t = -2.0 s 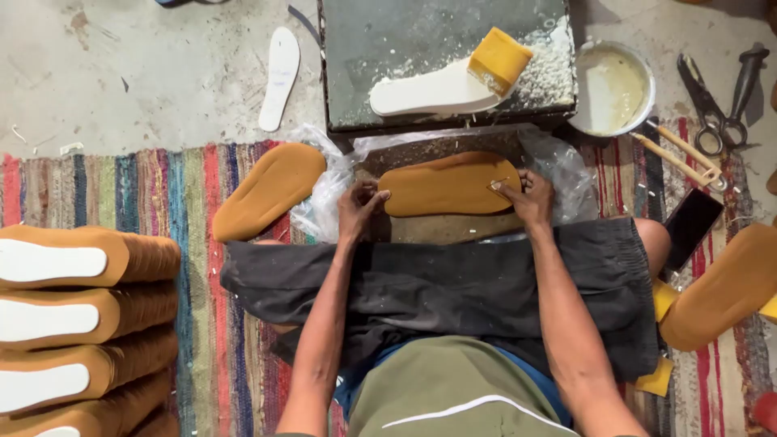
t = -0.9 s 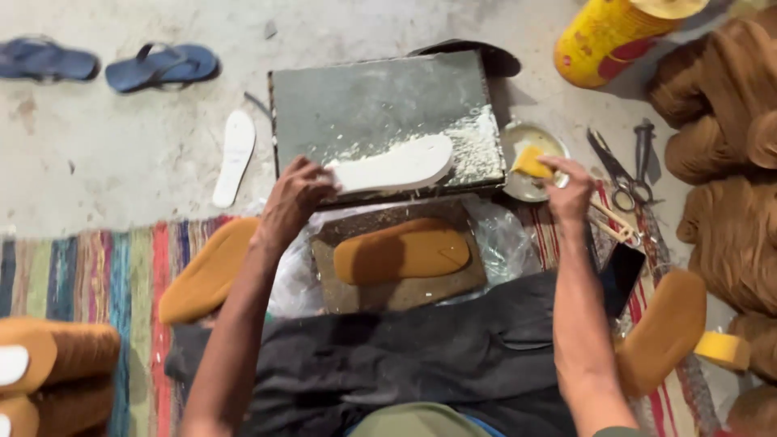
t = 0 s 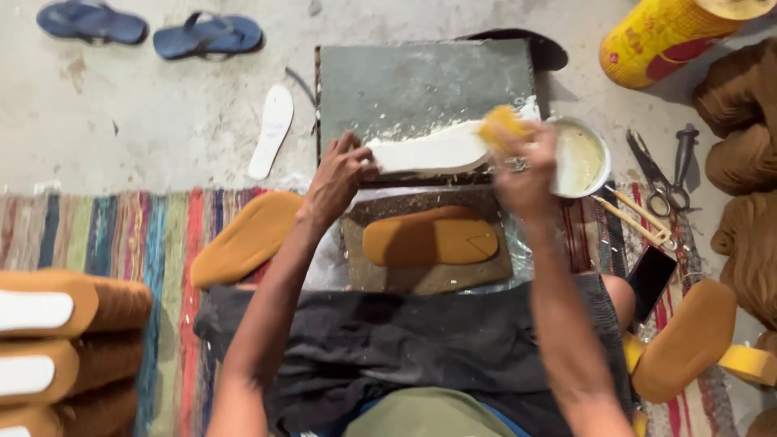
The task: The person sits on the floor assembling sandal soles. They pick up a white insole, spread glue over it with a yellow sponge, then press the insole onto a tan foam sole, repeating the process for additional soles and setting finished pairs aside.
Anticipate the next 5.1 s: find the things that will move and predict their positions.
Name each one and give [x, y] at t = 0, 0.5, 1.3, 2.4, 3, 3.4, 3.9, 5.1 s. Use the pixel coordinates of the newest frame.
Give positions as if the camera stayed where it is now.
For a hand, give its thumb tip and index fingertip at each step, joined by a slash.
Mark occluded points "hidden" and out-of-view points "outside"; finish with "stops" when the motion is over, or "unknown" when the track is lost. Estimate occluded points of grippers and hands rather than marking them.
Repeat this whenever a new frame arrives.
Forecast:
yellow sponge: [501, 127] [467, 145] [411, 166] [475, 136] stops
white insole: [427, 149] [418, 163] [434, 145] [401, 182] [449, 234] [428, 231] [426, 238] [430, 231]
left hand: [369, 173]/[377, 173] [449, 125]/[450, 118] [362, 178]/[366, 167] [310, 201]/[301, 185] [374, 249]/[358, 224] [367, 234]/[350, 216] [373, 241]/[359, 230] [250, 217]/[245, 217]
right hand: [498, 149]/[495, 133] [470, 170]/[477, 144] [419, 185]/[404, 167] [478, 155]/[504, 117] [513, 229]/[530, 213] [475, 226]/[487, 211] [469, 252]/[462, 250] [486, 281]/[491, 281]

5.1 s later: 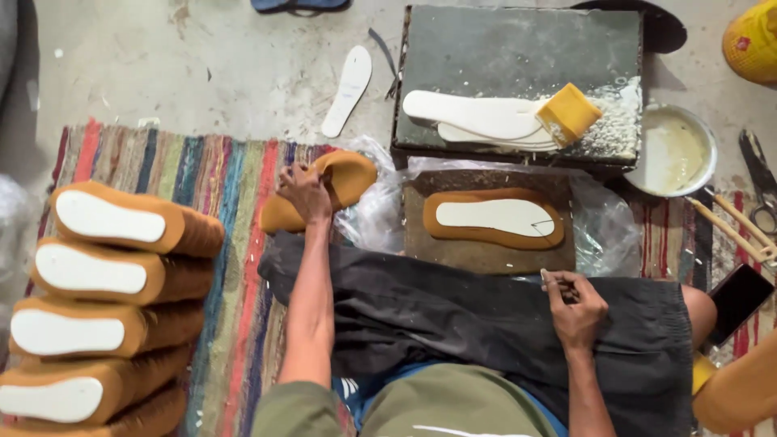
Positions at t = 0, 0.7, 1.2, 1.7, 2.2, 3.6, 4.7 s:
yellow sponge: [568, 114] [568, 114] [568, 114] [568, 114] [599, 101] [647, 248] [587, 88]
white insole: [474, 115] [474, 115] [474, 115] [474, 115] [489, 116] [538, 119] [511, 115]
tan foam sole: [319, 191] [511, 245] [512, 210] [498, 214] [526, 219] stops
left hand: [321, 172]/[316, 171] [436, 258]/[445, 235] [430, 211]/[429, 197] [415, 201]/[415, 187] [413, 129]/[437, 104] [474, 151]/[489, 126] [443, 139]/[462, 138]
right hand: [548, 273]/[553, 274] [581, 236]/[571, 237] [552, 221]/[559, 213] [547, 223]/[567, 219] [590, 119]/[606, 90] [650, 268]/[662, 247] [576, 112]/[577, 97]

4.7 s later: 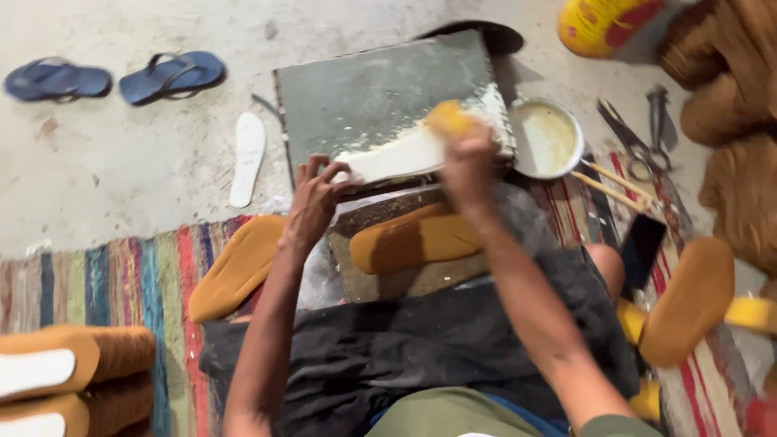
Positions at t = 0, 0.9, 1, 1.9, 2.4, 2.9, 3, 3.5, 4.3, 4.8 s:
yellow sponge: [449, 120] [359, 215] [351, 222] [499, 142] stops
white insole: [395, 157] [427, 164] [421, 164] [404, 135] [393, 221] [423, 235] [417, 242] [413, 240] [419, 238] [421, 242]
left hand: [342, 191]/[359, 186] [439, 139]/[474, 111] [435, 125]/[447, 101] [348, 142]/[345, 134] [305, 244]/[299, 228] [359, 256]/[340, 235] [351, 261]/[330, 239] [364, 253]/[347, 240] [385, 261]/[393, 230] [250, 245]/[247, 242]
right hand: [450, 140]/[446, 128] [351, 235]/[352, 219] [354, 246]/[351, 229] [492, 174]/[508, 143] [480, 212]/[480, 198] [486, 236]/[495, 217] [477, 238]/[484, 217] [462, 244]/[459, 238] [451, 271]/[427, 240] [476, 287]/[475, 274]

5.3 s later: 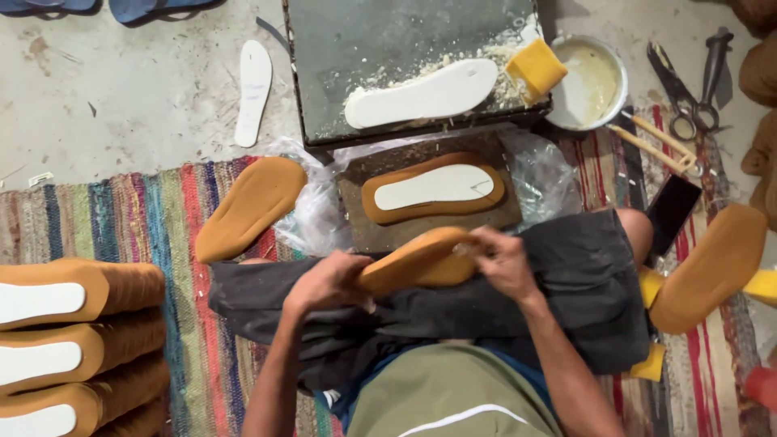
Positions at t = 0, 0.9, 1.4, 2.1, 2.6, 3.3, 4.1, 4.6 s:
yellow sponge: [535, 68] [535, 68] [574, 72] [614, 79] [439, 67] [447, 85] [469, 105] [546, 59]
tan foam sole: [419, 261] [433, 189] stops
left hand: [372, 294]/[382, 252] [372, 204]/[359, 197] [361, 136]/[363, 117] [368, 129]/[363, 105] [375, 123]/[372, 106] [479, 59]/[495, 26] [368, 139]/[370, 124] [354, 100]/[352, 87]
right hand: [465, 248]/[465, 234] [479, 186]/[492, 183] [560, 93]/[581, 68] [606, 84]/[633, 65] [442, 83]/[433, 65] [443, 103]/[459, 73] [477, 123]/[463, 103] [527, 119]/[549, 70]

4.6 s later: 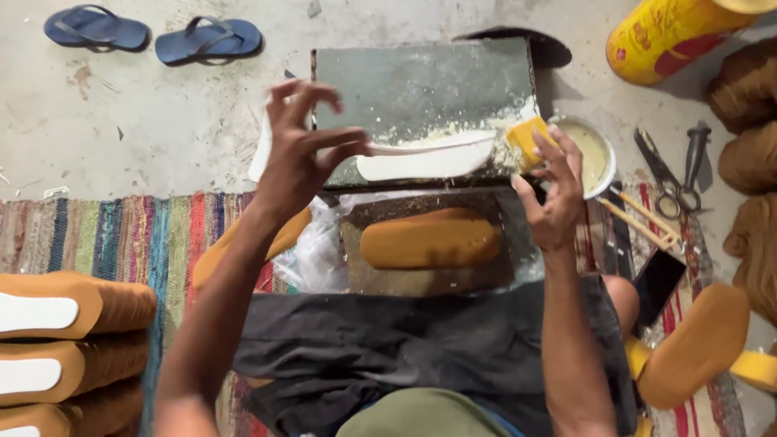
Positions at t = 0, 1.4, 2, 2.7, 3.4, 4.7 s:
white insole: [427, 143] [428, 226] [433, 228] [441, 227] [441, 227] hidden
tan foam sole: [243, 249] [243, 249] [243, 249] [261, 233] [273, 233] [437, 227]
left hand: [365, 153]/[365, 143] [374, 233]/[356, 215] [380, 234]/[364, 217] [261, 214]/[245, 199] [258, 225]/[252, 229] [376, 230]/[372, 220]
right hand: [518, 179]/[536, 139] [474, 223]/[489, 211] [464, 256]/[438, 230] [505, 270]/[507, 261] [475, 295]/[479, 287] [478, 222]/[490, 217]

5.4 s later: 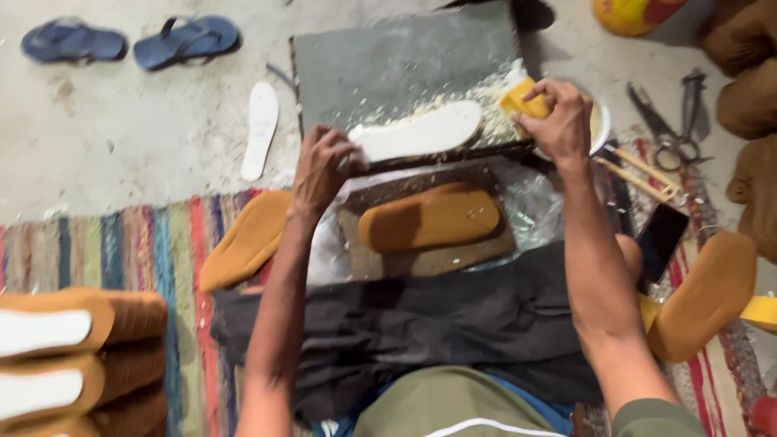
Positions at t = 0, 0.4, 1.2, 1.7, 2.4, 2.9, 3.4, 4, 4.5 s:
yellow sponge: [523, 101] [559, 131] [509, 108] [501, 96] [411, 135] [504, 95] [496, 97] stops
white insole: [416, 134] [412, 142] [419, 125] [422, 136] [408, 121] [410, 127] [404, 128] [419, 225] [424, 209]
left hand: [360, 166]/[358, 151] [356, 166]/[357, 151] [349, 156]/[363, 149] [383, 127]/[384, 129] [325, 148]/[350, 136] [353, 166]/[351, 140] [341, 155]/[349, 140] [349, 254]/[345, 244] [366, 227]/[344, 208]
right hand: [517, 119]/[532, 99] [561, 140]/[567, 122] [509, 124]/[500, 103] [496, 116]/[498, 89] [412, 157]/[405, 134] [504, 111]/[503, 89] [499, 169]/[514, 146] [487, 223]/[493, 206] [477, 203]/[494, 183]

